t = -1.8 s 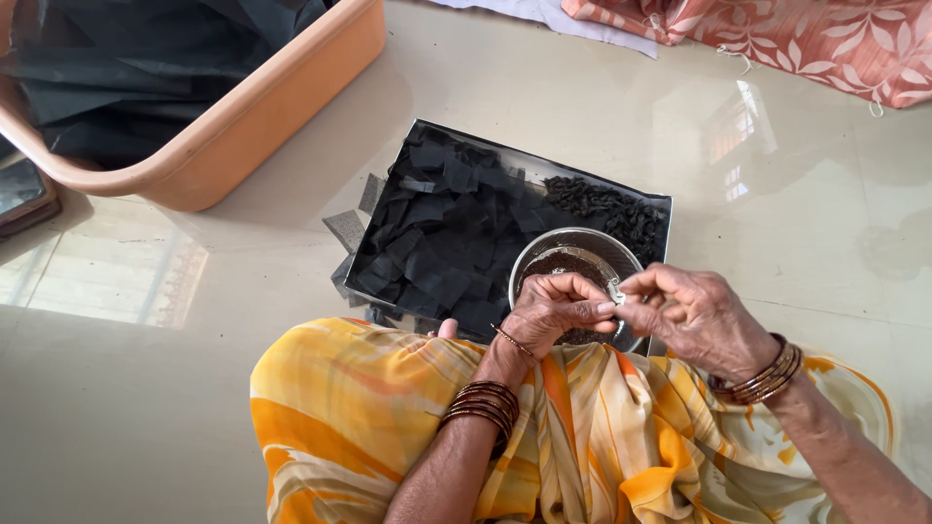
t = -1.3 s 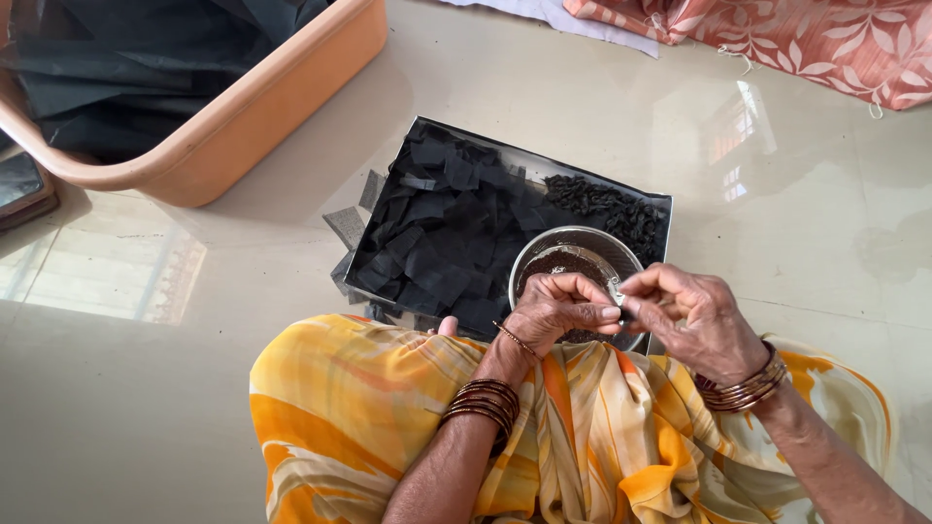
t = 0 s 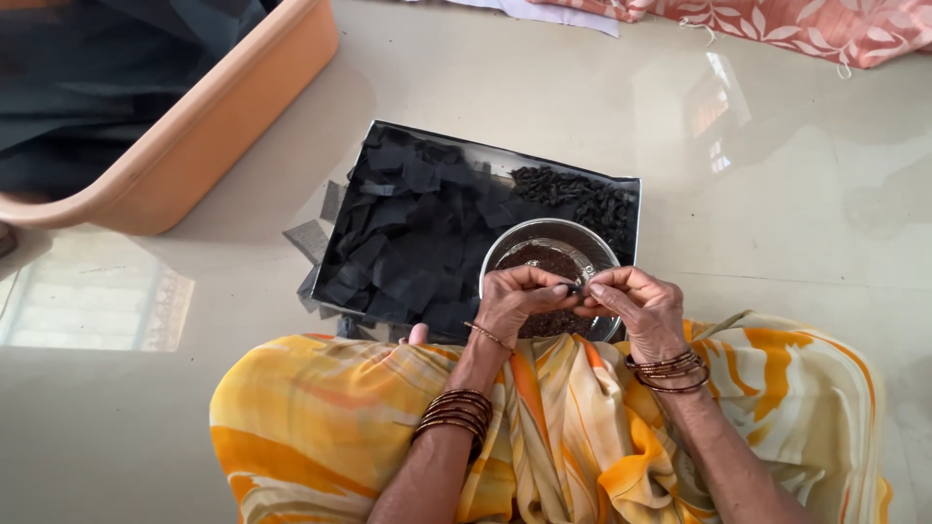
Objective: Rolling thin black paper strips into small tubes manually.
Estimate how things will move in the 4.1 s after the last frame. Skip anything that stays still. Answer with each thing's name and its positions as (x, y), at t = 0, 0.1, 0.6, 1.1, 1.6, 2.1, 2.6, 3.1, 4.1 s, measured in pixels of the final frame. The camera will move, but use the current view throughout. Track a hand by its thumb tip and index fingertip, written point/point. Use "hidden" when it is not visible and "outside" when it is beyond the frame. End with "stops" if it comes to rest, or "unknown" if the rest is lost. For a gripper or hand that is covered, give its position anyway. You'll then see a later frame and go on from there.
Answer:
small thin black paper piece: (575, 290) (570, 290) (575, 287) (576, 292) (573, 301) (576, 301) (581, 303) (588, 316) (582, 321)
left hand: (560, 288)/(559, 283) (558, 289)/(557, 284) (560, 284)/(559, 281) (563, 289)/(562, 284) (569, 294)/(559, 294) (569, 305)/(572, 298) (572, 296)/(571, 291) (577, 319)/(578, 308) (573, 328)/(576, 317)
right hand: (598, 287)/(593, 283) (589, 292)/(583, 281) (589, 292)/(584, 285) (580, 299)/(582, 293) (577, 304)/(570, 296) (577, 314)/(579, 285) (583, 302)/(584, 299) (597, 315)/(595, 313) (602, 352)/(577, 318)

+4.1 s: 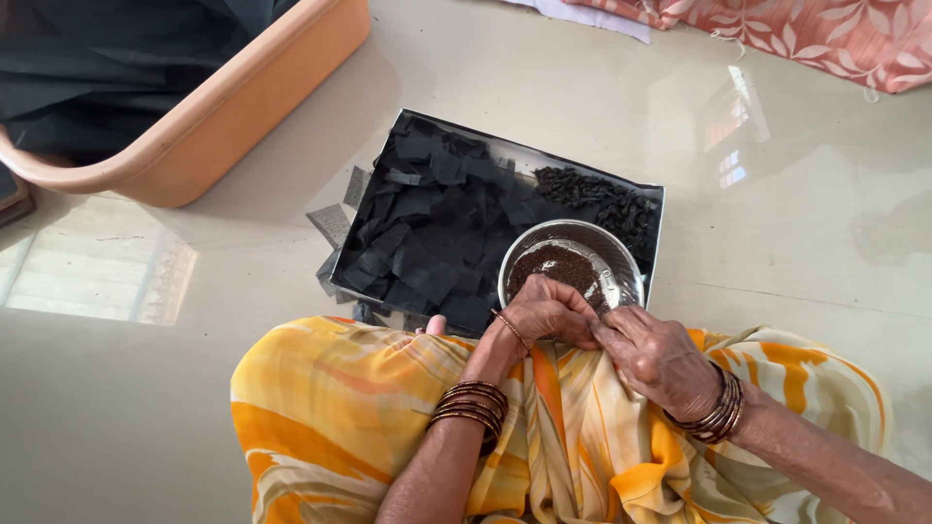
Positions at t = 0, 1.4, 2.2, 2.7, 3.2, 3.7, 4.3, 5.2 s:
left hand: (588, 330)/(592, 320) (593, 312)/(591, 309) (600, 312)/(593, 309) (599, 308)/(596, 304) (599, 310)/(599, 309) (598, 337)/(610, 316) (603, 328)/(600, 315) (599, 323)/(598, 316)
right hand: (617, 355)/(595, 320) (604, 322)/(603, 321) (613, 309)/(609, 304) (618, 303)/(615, 298) (629, 346)/(590, 296) (619, 371)/(602, 327) (623, 332)/(620, 322) (614, 330)/(609, 315)

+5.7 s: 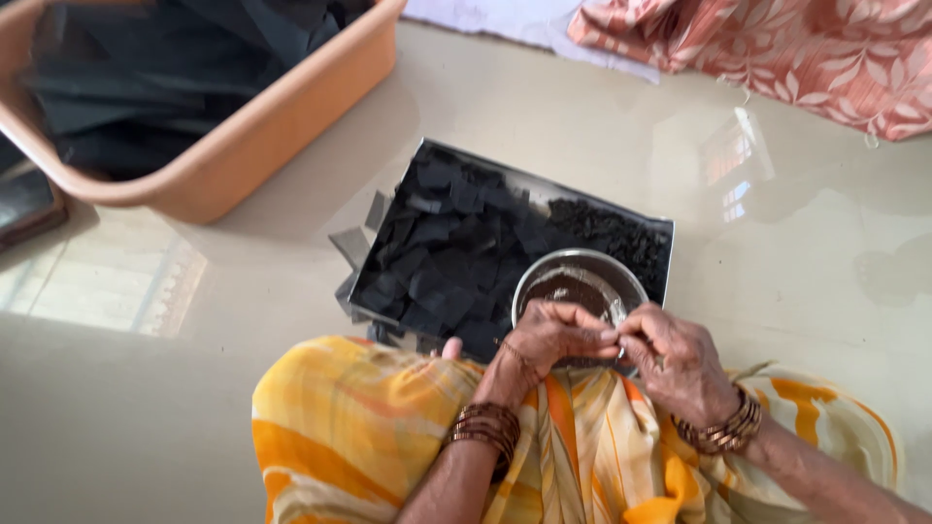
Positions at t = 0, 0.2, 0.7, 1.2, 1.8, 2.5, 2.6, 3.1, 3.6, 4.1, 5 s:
small thin black paper piece: (619, 344) (613, 342) (597, 335) (593, 332) (588, 330) (591, 343) (593, 342) (587, 339) (593, 339) (592, 341) (594, 359)
left hand: (601, 331)/(604, 330) (601, 340)/(599, 337) (583, 330)/(582, 327) (586, 335)/(582, 330) (584, 332)/(581, 330) (580, 343)/(581, 338) (583, 342)/(583, 337) (573, 339)/(578, 339) (584, 332)/(584, 331) (586, 335)/(582, 333) (591, 362)/(593, 362)
right hand: (624, 336)/(628, 331) (614, 347)/(604, 332) (605, 338)/(607, 328) (599, 337)/(594, 331) (593, 338)/(587, 329) (599, 346)/(600, 339) (601, 347)/(597, 342) (590, 348)/(591, 339) (599, 341)/(599, 335) (599, 351)/(595, 342) (602, 356)/(598, 359)

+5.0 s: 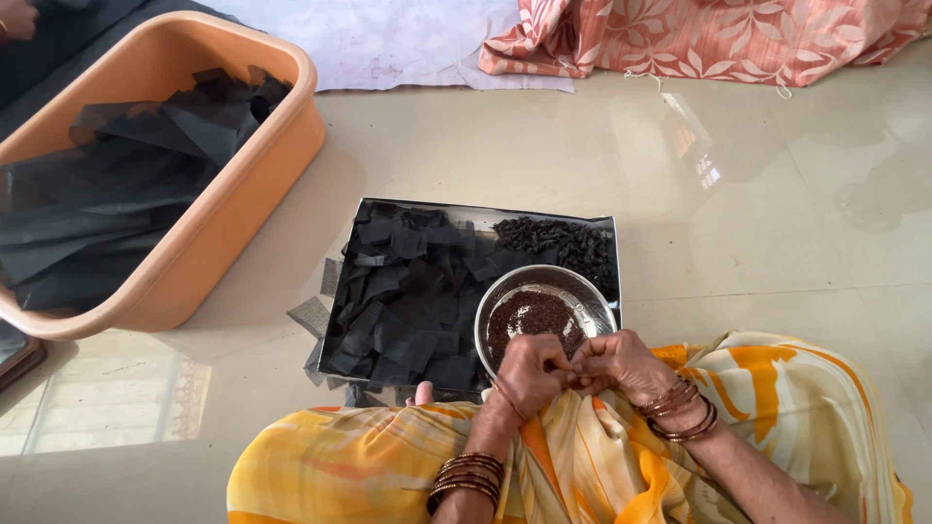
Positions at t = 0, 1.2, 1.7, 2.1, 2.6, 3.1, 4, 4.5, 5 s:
small thin black paper piece: (569, 368) (565, 335) (564, 336) (554, 335) (555, 343) (555, 337) stops
left hand: (567, 371)/(567, 371) (561, 341)/(562, 328) (562, 342)/(560, 334) (548, 338)/(549, 332) (548, 342)/(547, 347) (536, 330)/(535, 335) (539, 335)/(538, 331) (540, 327)/(542, 330) (538, 326)/(542, 329)
right hand: (577, 364)/(576, 366) (564, 338)/(563, 338) (566, 330)/(568, 330) (561, 331)/(562, 334) (557, 334)/(561, 342) (568, 326)/(567, 335) (556, 337)/(557, 339) (555, 334)/(557, 342) (564, 327)/(562, 334)

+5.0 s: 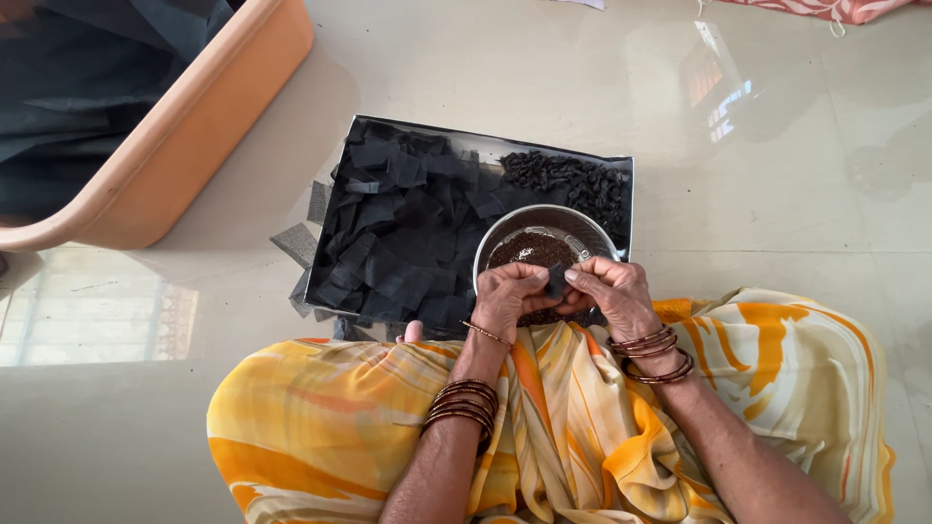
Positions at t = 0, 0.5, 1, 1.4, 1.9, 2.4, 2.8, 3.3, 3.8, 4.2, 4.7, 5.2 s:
small thin black paper piece: (556, 282) (562, 284) (557, 283) (556, 282) (561, 285) (556, 285) (555, 281) (564, 281) (555, 278) (542, 282) (528, 286) (557, 300)
left hand: (542, 271)/(546, 275) (555, 282)/(562, 280) (537, 270)/(542, 274) (553, 277)/(555, 278) (550, 277)/(545, 282) (545, 282)/(547, 277) (554, 284)/(552, 271) (550, 278)/(553, 280) (536, 272)/(533, 282) (520, 266)/(523, 275) (529, 277)/(525, 289) (551, 287)/(553, 294)
right hand: (571, 274)/(568, 281) (567, 274)/(567, 286) (575, 273)/(574, 282) (569, 278)/(571, 283) (573, 276)/(575, 270) (567, 283)/(570, 266) (562, 277)/(567, 270) (573, 262)/(575, 264) (576, 253)/(578, 247) (534, 307)/(524, 252) (548, 276)/(559, 245) (568, 278)/(560, 277)

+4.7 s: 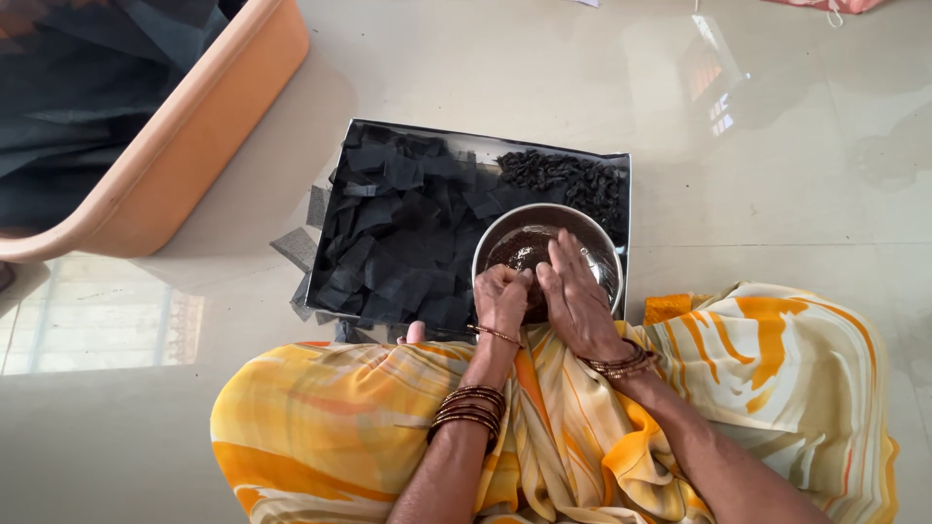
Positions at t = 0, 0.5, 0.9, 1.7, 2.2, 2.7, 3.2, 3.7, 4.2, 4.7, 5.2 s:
small thin black paper piece: (527, 279) (555, 293) (560, 279) (533, 285) (513, 278) (530, 286) (537, 296) (523, 288) (491, 263) (495, 264) (498, 269)
left hand: (528, 270)/(524, 283) (550, 280)/(552, 287) (528, 266)/(537, 280) (512, 276)/(510, 284) (505, 283)/(499, 270) (516, 286)/(512, 274) (541, 297)/(543, 290) (508, 283)/(511, 273) (476, 256)/(479, 246) (480, 259)/(484, 250) (483, 261)/(487, 254)
right hand: (546, 269)/(557, 238) (566, 271)/(559, 270) (581, 262)/(582, 260) (556, 280)/(553, 271) (537, 331)/(530, 325) (562, 281)/(556, 281) (556, 296)/(547, 296) (566, 287)/(559, 285) (561, 271)/(568, 280) (543, 272)/(546, 275) (557, 282)/(557, 283)

